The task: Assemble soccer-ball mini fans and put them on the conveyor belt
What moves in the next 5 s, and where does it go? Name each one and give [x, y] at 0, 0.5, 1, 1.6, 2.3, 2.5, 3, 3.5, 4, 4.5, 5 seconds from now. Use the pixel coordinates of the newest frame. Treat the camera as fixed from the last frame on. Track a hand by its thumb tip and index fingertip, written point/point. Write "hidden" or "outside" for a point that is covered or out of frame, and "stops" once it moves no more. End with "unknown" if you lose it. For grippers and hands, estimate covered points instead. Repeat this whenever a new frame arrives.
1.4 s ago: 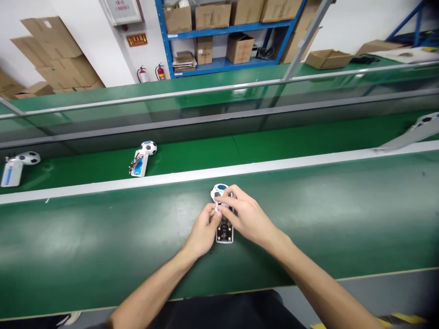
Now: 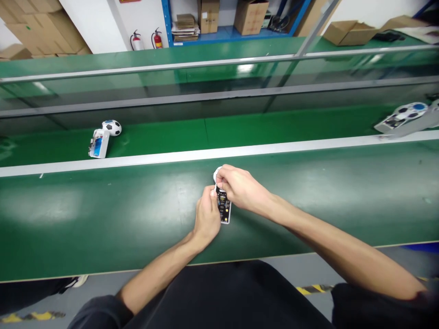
white soccer-ball mini fan with black circuit board: [222, 196] [225, 193] [223, 193] [220, 191] [215, 184] [216, 184] [213, 181] [215, 181] [220, 176] [215, 170] [220, 172]
left hand: [214, 189]/[221, 191] [219, 193]/[222, 178] [219, 191]/[230, 186] [215, 195]/[223, 191] [211, 182]/[214, 181] [209, 180]/[214, 179] [208, 180]/[214, 179] [203, 178]/[210, 179] [214, 181]/[215, 179] [210, 169]/[212, 167] [207, 172]/[211, 166]
right hand: [224, 183]/[222, 187] [230, 188]/[229, 183] [231, 189]/[221, 187] [231, 199]/[221, 195] [227, 187]/[214, 191] [228, 187]/[215, 185] [228, 195]/[218, 186] [216, 200]/[210, 185] [212, 195]/[212, 175] [219, 182]/[216, 163] [214, 172]/[209, 167]

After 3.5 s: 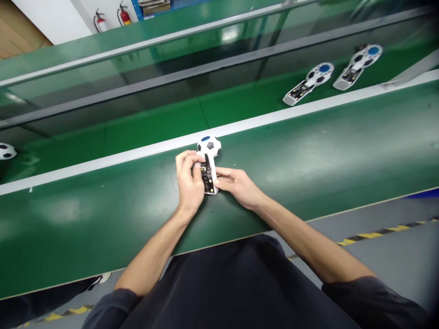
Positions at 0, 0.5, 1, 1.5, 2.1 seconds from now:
white soccer-ball mini fan with black circuit board: [209, 164] [213, 158] [207, 153] [213, 155] [210, 156]
left hand: [196, 164]/[203, 163] [208, 165]/[208, 162] [202, 152]/[204, 150] [199, 157]/[202, 150] [199, 155]/[201, 156]
right hand: [212, 184]/[205, 170] [207, 180]/[205, 160] [214, 165]/[207, 146] [207, 156]/[201, 151] [204, 156]/[201, 162]

